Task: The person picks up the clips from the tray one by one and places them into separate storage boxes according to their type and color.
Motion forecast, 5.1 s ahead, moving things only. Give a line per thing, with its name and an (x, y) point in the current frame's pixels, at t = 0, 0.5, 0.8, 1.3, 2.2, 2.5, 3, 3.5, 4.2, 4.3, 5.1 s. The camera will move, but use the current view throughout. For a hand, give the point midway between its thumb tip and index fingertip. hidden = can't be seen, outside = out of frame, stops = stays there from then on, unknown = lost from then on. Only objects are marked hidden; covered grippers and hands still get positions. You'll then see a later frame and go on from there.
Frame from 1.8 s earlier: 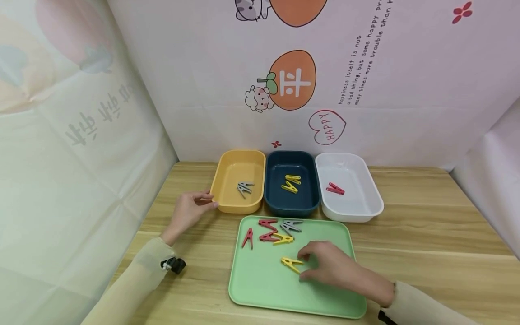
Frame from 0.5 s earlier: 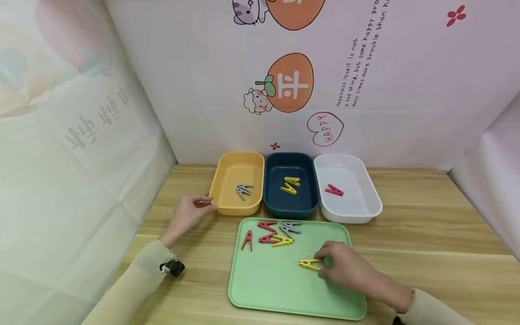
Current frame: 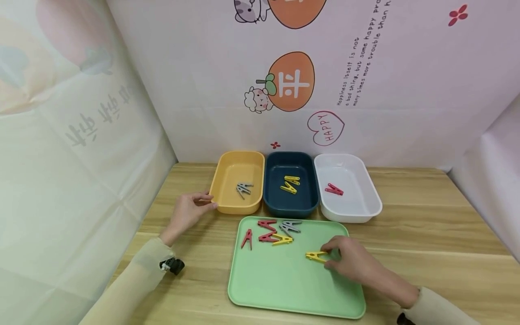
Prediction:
yellow clothespin: (315, 256) (317, 254) (317, 253) (317, 254) (316, 235) (315, 225) (315, 207) (313, 189) (301, 177) (299, 177) (288, 175)
right hand: (328, 260) (329, 259) (330, 259) (329, 258) (329, 236) (329, 227) (329, 209) (327, 191) (314, 178) (312, 177) (299, 174)

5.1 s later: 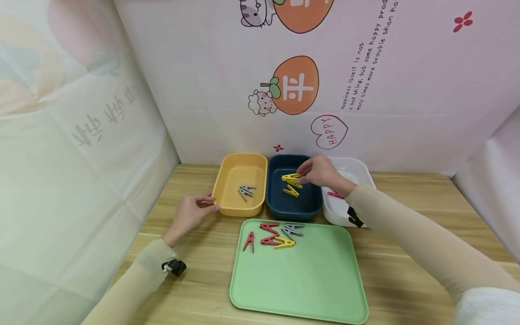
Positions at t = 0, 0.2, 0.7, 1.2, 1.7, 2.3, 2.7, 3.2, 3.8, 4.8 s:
yellow clothespin: (291, 178) (290, 177) (290, 178) (289, 180) (284, 188) stops
right hand: (302, 177) (301, 176) (300, 176) (298, 180) (299, 180) (309, 193) (318, 211) (328, 232) (334, 246) (321, 253)

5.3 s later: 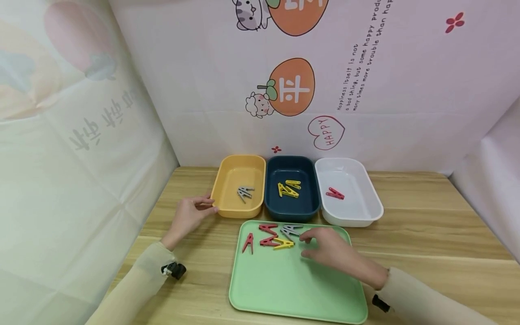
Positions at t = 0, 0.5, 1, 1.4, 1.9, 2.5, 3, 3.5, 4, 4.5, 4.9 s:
gray clothespin: (286, 233) (286, 233) (289, 236) (299, 246) (307, 255) (318, 259) (323, 260) (323, 259) (321, 258) (319, 247) (318, 235)
right hand: (306, 249) (298, 240) (298, 244) (310, 252) (317, 261) (331, 265) (334, 265) (336, 263) (333, 260) (333, 248) (332, 236)

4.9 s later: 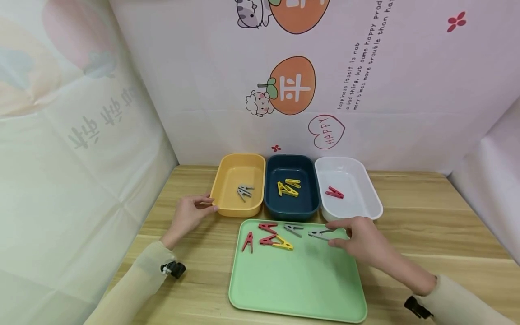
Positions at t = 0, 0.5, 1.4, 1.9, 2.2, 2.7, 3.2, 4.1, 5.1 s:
gray clothespin: (318, 235) (314, 218) (298, 194) (284, 185) (275, 181) (263, 178) (253, 175) (245, 176) (241, 176)
right hand: (332, 235) (328, 221) (311, 197) (295, 186) (286, 183) (273, 178) (262, 175) (253, 175) (249, 175)

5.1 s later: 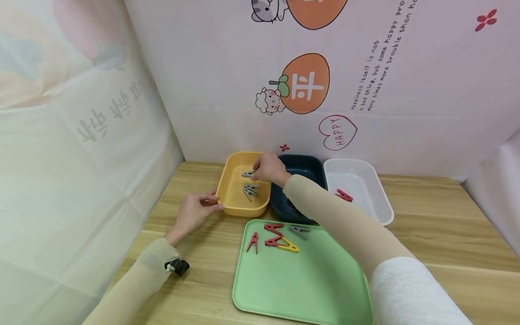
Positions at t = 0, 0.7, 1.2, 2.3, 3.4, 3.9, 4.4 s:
right hand: (257, 174) (261, 184) (280, 215) (326, 247) (323, 254) (313, 253) (306, 253)

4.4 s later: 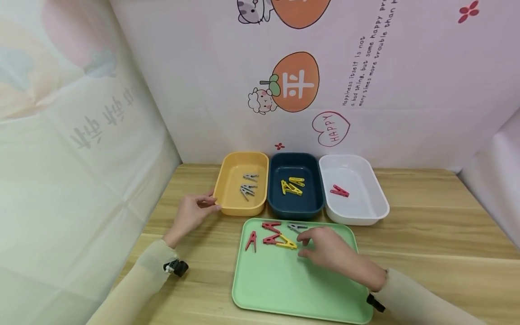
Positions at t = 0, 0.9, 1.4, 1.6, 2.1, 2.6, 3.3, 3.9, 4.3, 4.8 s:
yellow clothespin: (288, 244) (293, 244) (309, 250) (309, 250) (312, 251) (316, 253) (322, 253) (321, 245) (322, 230) (319, 207)
right hand: (303, 250) (301, 249) (317, 254) (317, 255) (320, 255) (324, 258) (331, 259) (330, 250) (330, 235) (328, 212)

